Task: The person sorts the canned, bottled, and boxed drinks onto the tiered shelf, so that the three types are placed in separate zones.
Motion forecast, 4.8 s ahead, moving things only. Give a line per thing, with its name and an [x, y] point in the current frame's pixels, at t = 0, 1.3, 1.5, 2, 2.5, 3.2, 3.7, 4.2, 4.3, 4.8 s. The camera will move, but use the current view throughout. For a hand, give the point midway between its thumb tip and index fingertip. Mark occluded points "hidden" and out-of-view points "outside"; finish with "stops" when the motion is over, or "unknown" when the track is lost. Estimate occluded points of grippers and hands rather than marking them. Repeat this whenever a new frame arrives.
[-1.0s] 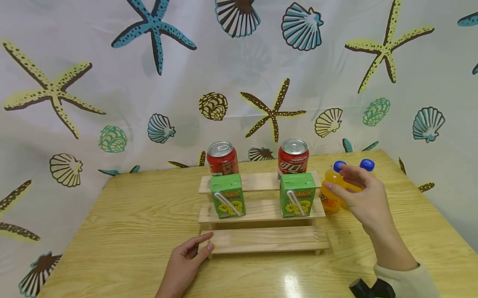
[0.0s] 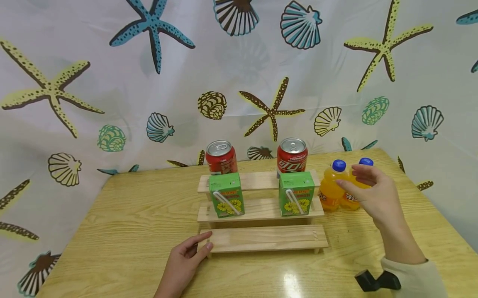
right hand: [321, 170] [338, 167] [339, 167] [342, 165] [342, 167] [338, 170] [337, 171] [336, 173] stops

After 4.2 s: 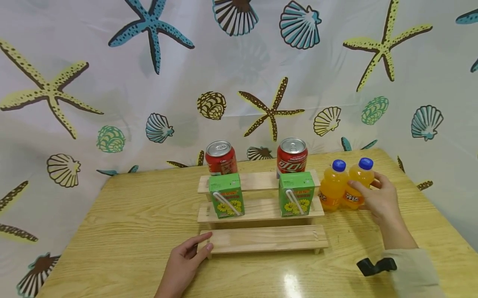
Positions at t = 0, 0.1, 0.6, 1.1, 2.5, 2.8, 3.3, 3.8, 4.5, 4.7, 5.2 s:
orange soda bottle with blue cap: [358, 184] [358, 184] [358, 184] [358, 183] [370, 175] [371, 174] [371, 175] [366, 180] [352, 190] [345, 193] [332, 201]
right hand: [336, 173] [335, 173] [334, 175] [334, 175] [342, 165] [343, 164] [342, 165] [337, 170] [324, 180] [318, 183] [308, 188]

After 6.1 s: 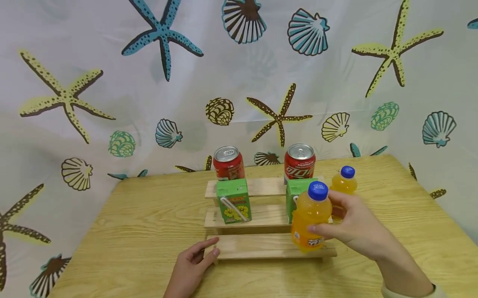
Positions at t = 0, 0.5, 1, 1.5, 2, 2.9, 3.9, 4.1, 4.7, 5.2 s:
orange soda bottle with blue cap: [311, 218] [299, 223] [283, 228] [271, 230] [257, 232] [247, 230] [238, 228] stops
right hand: [288, 204] [277, 209] [263, 214] [252, 217] [238, 221] [230, 217] [224, 212] stops

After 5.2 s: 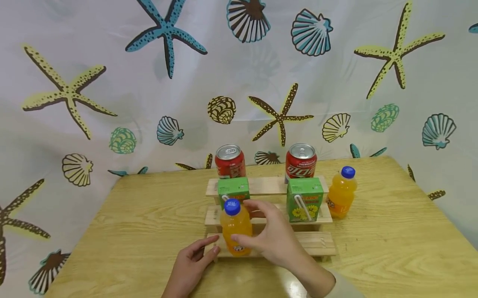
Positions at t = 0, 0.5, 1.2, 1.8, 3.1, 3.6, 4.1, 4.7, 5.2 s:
right hand: [225, 212] [232, 213] [239, 212] [243, 214] [280, 193] [292, 188] [301, 187] [311, 183] [316, 179]

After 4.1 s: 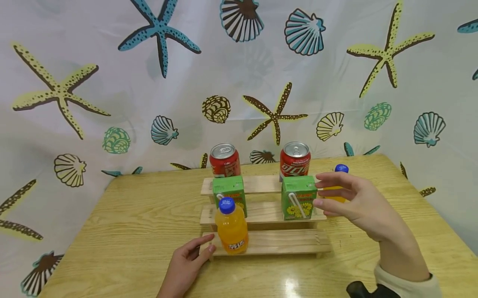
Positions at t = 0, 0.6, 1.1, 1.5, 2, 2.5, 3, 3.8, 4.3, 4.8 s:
right hand: [295, 185] [305, 181] [310, 177] [313, 174] [315, 172] [318, 170] stops

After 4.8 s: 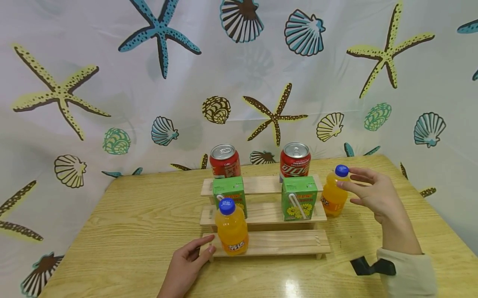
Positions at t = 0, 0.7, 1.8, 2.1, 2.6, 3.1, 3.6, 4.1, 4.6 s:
right hand: [319, 171] [319, 172] [316, 173] [315, 176] [312, 179] [311, 179] [310, 179] [311, 179] [315, 176]

